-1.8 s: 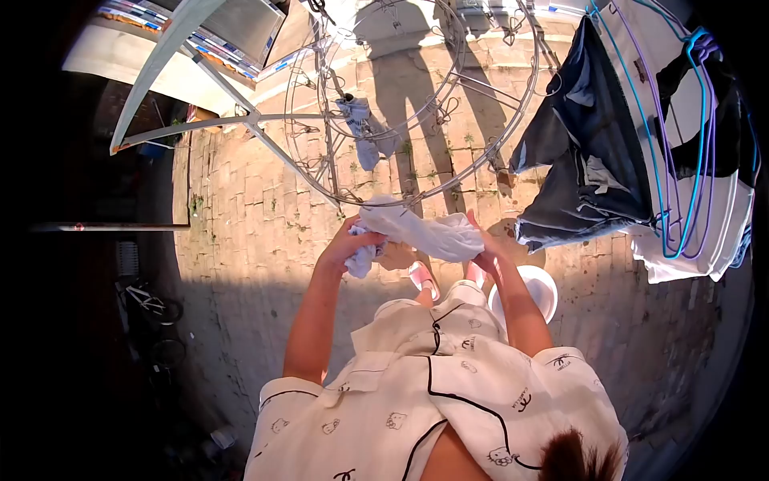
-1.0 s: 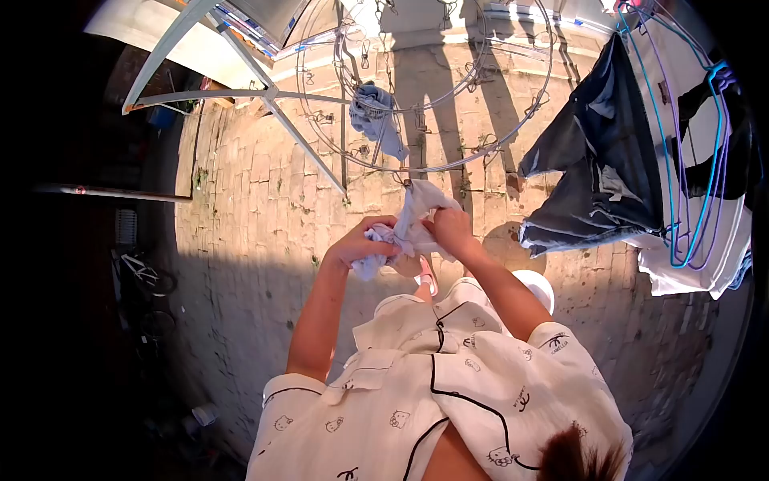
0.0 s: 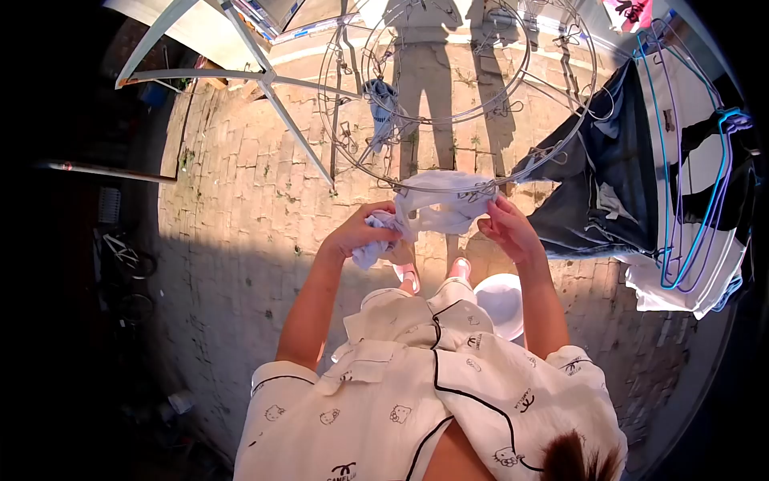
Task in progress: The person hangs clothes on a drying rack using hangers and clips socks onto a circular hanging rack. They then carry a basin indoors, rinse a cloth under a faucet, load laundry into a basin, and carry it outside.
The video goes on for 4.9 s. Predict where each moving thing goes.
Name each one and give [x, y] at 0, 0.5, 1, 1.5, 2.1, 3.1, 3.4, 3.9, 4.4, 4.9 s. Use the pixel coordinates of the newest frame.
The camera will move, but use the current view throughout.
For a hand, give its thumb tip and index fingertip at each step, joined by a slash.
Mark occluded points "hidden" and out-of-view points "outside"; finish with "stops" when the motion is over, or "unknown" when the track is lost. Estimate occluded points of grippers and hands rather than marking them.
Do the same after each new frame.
white underwear: [445, 201] [462, 207] [457, 218] [450, 202] [462, 210] [449, 253] [425, 242] [402, 245] [409, 238] [435, 234]
pale pink underwear: hidden [373, 187] hidden hidden [423, 231] hidden hidden hidden hidden hidden
beige underwear: [400, 253] hidden hidden hidden hidden hidden [377, 302] [348, 303] [344, 269] [358, 266]
bunched bluish-white laundry: [375, 238] [365, 229] [369, 233] [367, 234] [417, 275] [336, 301] [343, 308] [321, 308] [365, 308] [359, 275]
left hand: [399, 238]/[402, 219] [384, 224]/[386, 205] [389, 234]/[392, 215] [389, 233]/[391, 212] [430, 282]/[439, 253] [353, 303]/[358, 289] [362, 309]/[370, 294] [342, 305]/[345, 289] [368, 315]/[377, 298] [375, 271]/[374, 249]
right hand: [491, 199]/[479, 198] [536, 204]/[532, 210] [520, 225]/[521, 215] [507, 201]/[494, 198] [433, 269]/[440, 247] [481, 258]/[476, 246] [435, 248]/[434, 237] [430, 246]/[426, 232] [423, 217]/[425, 207] [470, 264]/[472, 252]

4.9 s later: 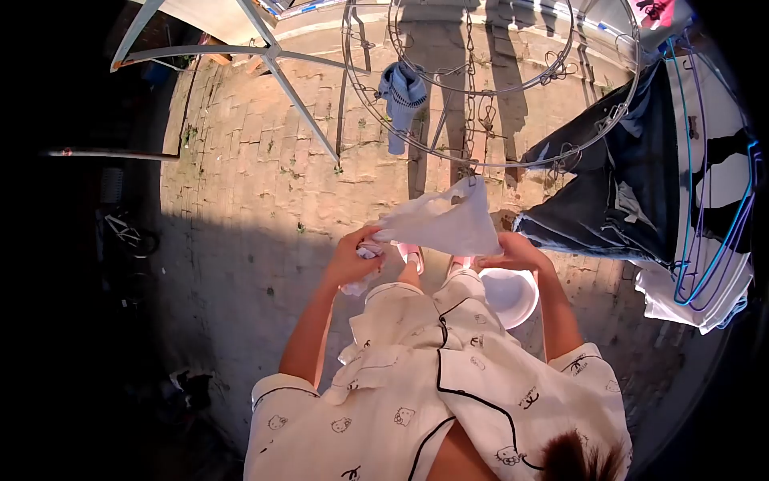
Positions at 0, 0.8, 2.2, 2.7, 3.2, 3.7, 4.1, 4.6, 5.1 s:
round wire clip hanger: [490, 54] [490, 54] [408, 32] [437, 39] [415, 44] [438, 30] [463, 23] [440, 22] [316, 28]
white underwear: [447, 224] [543, 177] stops
pale pink underwear: hidden [372, 222] [430, 206] [429, 200] [441, 196] [428, 181] [419, 181] [419, 179] [414, 173]
beige underwear: [363, 256] [401, 255] [412, 246] [403, 225] [410, 219] [407, 213] [393, 219] [395, 218] [405, 214]
bunched bluish-white laundry: [364, 262] [352, 256] [378, 231] [379, 213] [380, 208] [378, 204] [370, 204] stops
left hand: [381, 259]/[381, 235] [369, 234]/[378, 205] [409, 217]/[412, 189] [412, 206]/[412, 183] [415, 199]/[419, 174] [405, 184]/[402, 170] [391, 181]/[385, 166] [389, 169]/[387, 165] [383, 169]/[386, 160]
right hand: [481, 256]/[484, 243] [413, 229]/[413, 218] [457, 151]/[456, 140] [448, 164]/[446, 150] [443, 167]/[443, 157] [443, 168]/[442, 162] [409, 139]/[415, 124] [415, 141]/[417, 136] [432, 173]/[433, 154]

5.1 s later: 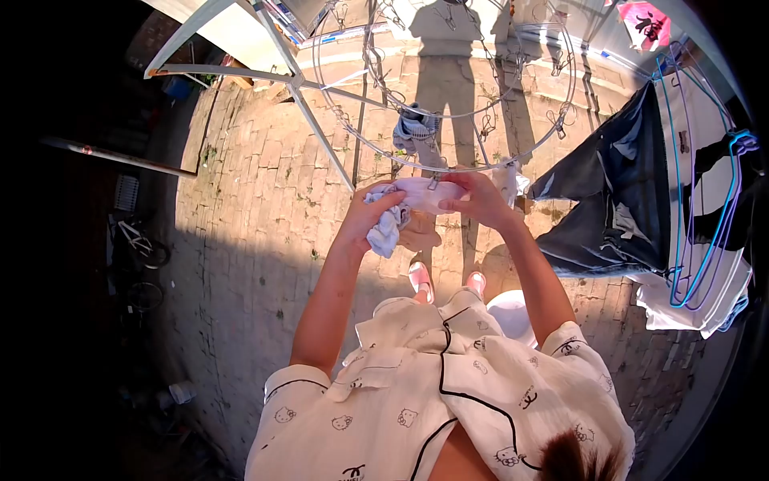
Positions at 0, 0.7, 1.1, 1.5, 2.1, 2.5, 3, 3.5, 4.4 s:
round wire clip hanger: [442, 70] [442, 70] [442, 70] [442, 70] [442, 70] [442, 70] [442, 70] [442, 70] [470, 45]
pale pink underwear: [429, 195] [494, 200] [511, 209] [415, 161] stops
beige underwear: [419, 233] [431, 250] [406, 230] [395, 236] [378, 241] [368, 223] [344, 226] [373, 221] [399, 265]
bunched bluish-white laundry: [384, 222] [394, 236] [362, 231] [356, 248] [329, 262] [306, 260] [296, 264] [323, 241] [365, 268]
left hand: [402, 193]/[404, 185] [407, 209]/[410, 208] [355, 198]/[372, 203] [336, 220]/[353, 220] [327, 240]/[328, 239] [307, 238]/[311, 235] [294, 247]/[294, 241] [345, 216]/[344, 209] [393, 267]/[383, 261]
right hand: [444, 198]/[445, 182] [498, 237]/[509, 231] [530, 233]/[543, 219] [402, 258]/[400, 240] [402, 223]/[403, 219] [375, 174]/[379, 175] [333, 204]/[325, 203] [398, 194]/[389, 180] [572, 101]/[571, 86]

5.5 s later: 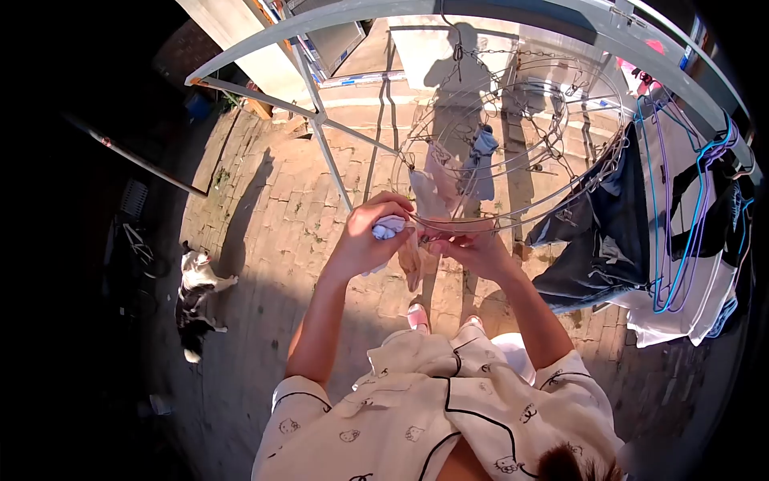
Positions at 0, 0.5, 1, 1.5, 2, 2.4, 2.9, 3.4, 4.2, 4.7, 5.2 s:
round wire clip hanger: [511, 144] [502, 141] [496, 136] [500, 139] [508, 140] [508, 140] [511, 138] [498, 133] [511, 132] [520, 132] [524, 132]
beige underwear: [411, 257] [406, 245] [370, 238] [390, 228] [413, 241] [443, 242] [405, 228] [439, 227] stops
lavender patterned underwear: hidden hidden hidden hidden hidden hidden hidden hidden [481, 242] [499, 243] [531, 238]
bunched bluish-white laundry: [387, 228] [367, 221] [353, 225] [353, 211] [365, 213] [373, 211] [374, 223] [359, 233] [469, 267] [485, 265] [488, 262]
left hand: [407, 231]/[405, 222] [385, 221]/[382, 213] [372, 219]/[370, 213] [377, 204]/[377, 204] [386, 206]/[382, 202] [394, 205]/[391, 201] [400, 216]/[397, 214] [379, 218]/[376, 214] [456, 210]/[487, 203] [454, 202]/[484, 192] [471, 199]/[499, 208]
right hand: [431, 244]/[423, 228] [402, 233]/[408, 222] [401, 207]/[407, 206] [385, 212]/[393, 202] [462, 251]/[466, 243] [492, 265]/[497, 253] [589, 163]/[594, 144] [528, 220]/[527, 212] [498, 220]/[500, 211] [564, 188]/[572, 168] [557, 244]/[557, 243]

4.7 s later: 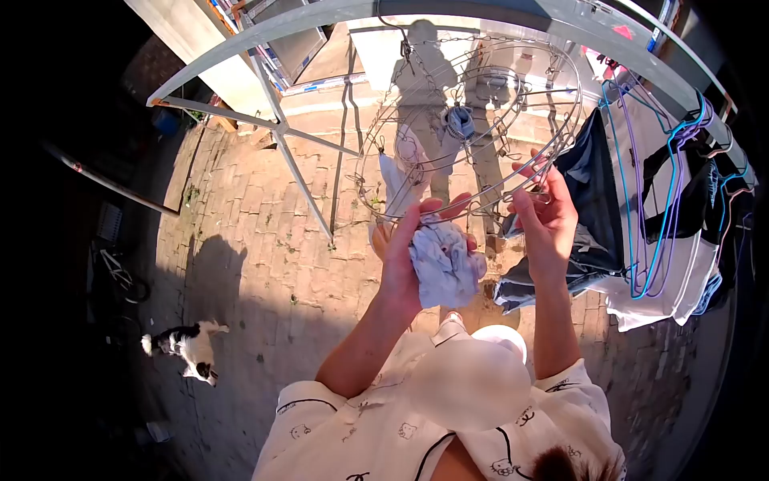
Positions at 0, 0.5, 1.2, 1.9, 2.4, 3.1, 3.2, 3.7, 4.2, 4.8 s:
round wire clip hanger: [471, 130] [476, 129] [485, 125] [487, 99] [487, 99] [487, 99] [487, 99] [487, 99] [473, 101] [468, 119]
lavender patterned underwear: [457, 247] [497, 236] [500, 228] [516, 208] [533, 205] [528, 224] [517, 225] [523, 202] [499, 222] [459, 279]
bunched bluish-white laundry: [443, 271] [448, 266] [453, 262] [470, 251] [475, 241] [466, 236] [466, 238] [478, 233] [454, 241] [419, 284]
left hand: [407, 209]/[436, 196] [424, 204]/[455, 210] [436, 207]/[461, 214] [487, 225]/[484, 201] [497, 219]/[493, 202] [492, 204]/[496, 189] [493, 206]/[498, 195] [499, 203]/[496, 197] [478, 216]/[477, 211] [447, 276]/[447, 263]
right hand: [521, 184]/[529, 162] [520, 241]/[520, 241] [487, 254]/[489, 244] [516, 221]/[507, 223] [551, 198]/[535, 191] [529, 217]/[524, 208] [519, 221]/[511, 210] [513, 212]/[524, 199] [534, 152]/[529, 142] [485, 205]/[469, 197]

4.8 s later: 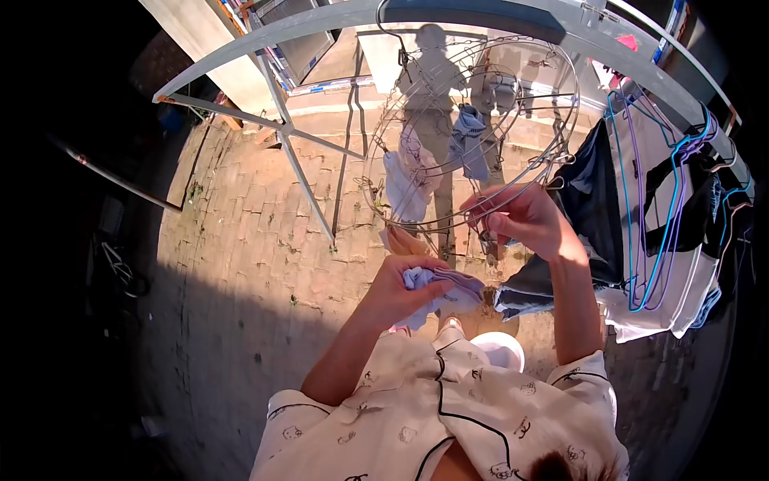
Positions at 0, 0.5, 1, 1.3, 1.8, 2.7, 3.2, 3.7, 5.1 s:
round wire clip hanger: [472, 132] [438, 145] [426, 150] [437, 146] [440, 137] [469, 146] [480, 144] [475, 149] [484, 146]
lavender patterned underwear: [458, 289] [392, 258] [370, 264] [378, 252] [383, 246] [446, 240] stops
bunched bluish-white laundry: [418, 292] [357, 272] [340, 271] [340, 263] [354, 258] [420, 294] [498, 262] [491, 241] [509, 237]
left hand: [447, 285]/[447, 271] [384, 256]/[380, 243] [371, 252]/[366, 239] [372, 248]/[370, 232] [379, 237]/[373, 225] [446, 277]/[441, 270] [474, 231]/[495, 230] [467, 214]/[485, 211] [479, 270]/[478, 259]
right hand: [487, 216]/[471, 208] [404, 229]/[402, 212] [396, 223]/[397, 211] [405, 223]/[409, 202] [409, 224]/[410, 192] [489, 230]/[485, 212] [516, 236]/[508, 235] [511, 252]/[510, 222] [550, 191]/[552, 189]

